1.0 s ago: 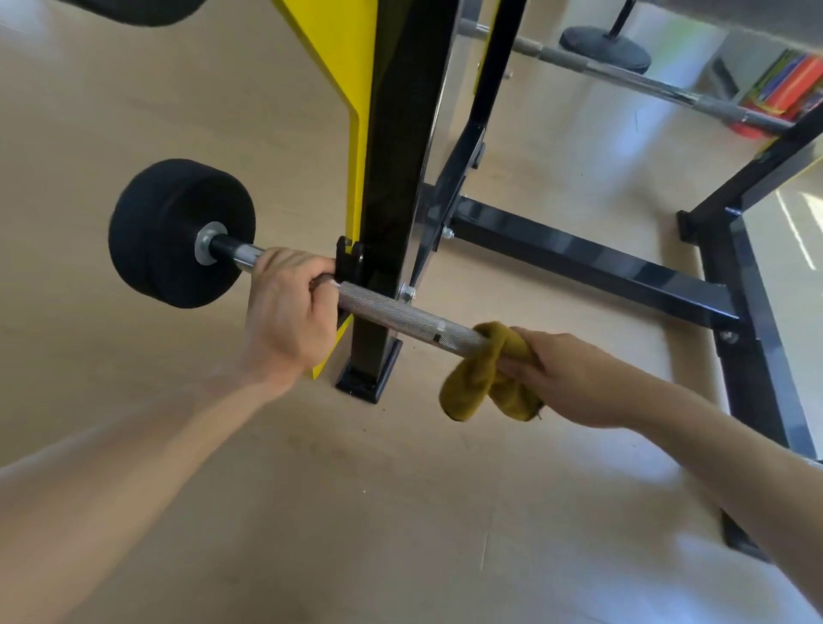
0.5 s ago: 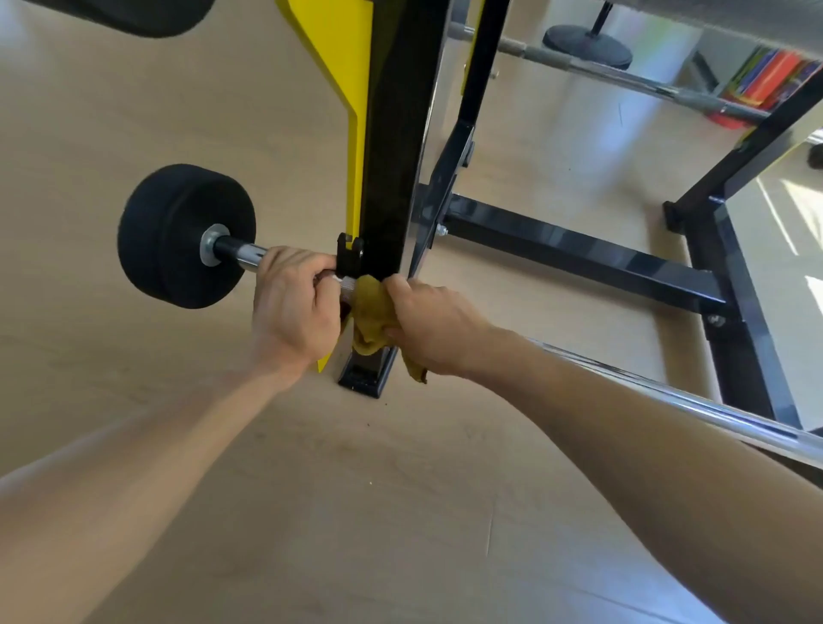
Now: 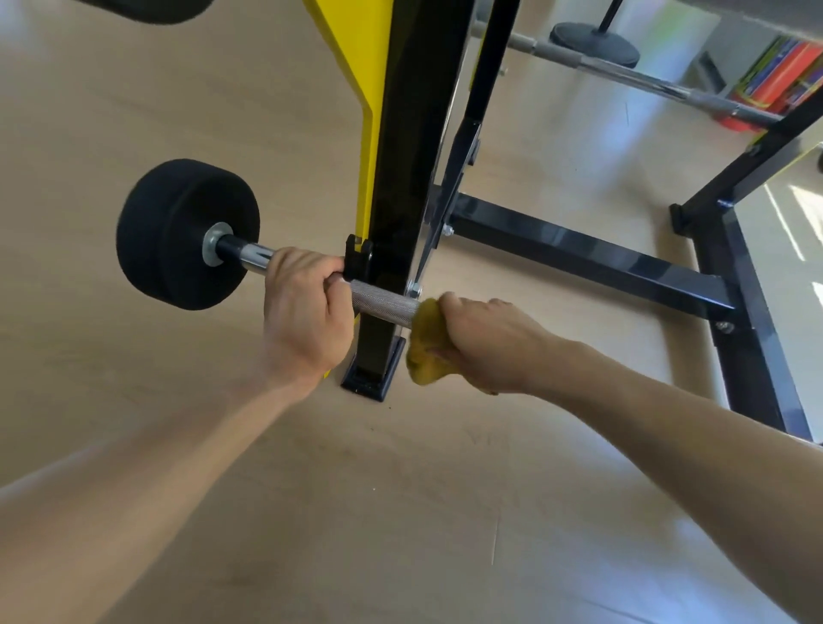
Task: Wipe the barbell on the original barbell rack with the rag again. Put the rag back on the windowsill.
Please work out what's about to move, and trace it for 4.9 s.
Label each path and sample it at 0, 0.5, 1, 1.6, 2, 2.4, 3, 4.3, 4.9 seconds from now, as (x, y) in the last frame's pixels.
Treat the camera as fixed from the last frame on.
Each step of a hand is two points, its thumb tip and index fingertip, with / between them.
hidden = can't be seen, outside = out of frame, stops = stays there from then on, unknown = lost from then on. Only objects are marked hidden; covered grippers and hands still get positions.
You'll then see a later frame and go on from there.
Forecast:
yellow-green rag: (430, 342) (516, 368) (391, 323) (364, 320) (510, 378) (356, 319) (610, 484) hidden hidden
left hand: (333, 271)/(344, 271) (338, 273)/(347, 278) (338, 274)/(345, 273) (338, 276)/(344, 271) (340, 276)/(347, 278) (338, 277)/(346, 272) (630, 432)/(626, 401) unknown
right hand: (433, 346)/(437, 321) (519, 379)/(522, 356) (411, 333)/(410, 302) (385, 323)/(392, 297) (512, 368)/(539, 373) (370, 330)/(381, 282) (578, 445)/(589, 409) unknown

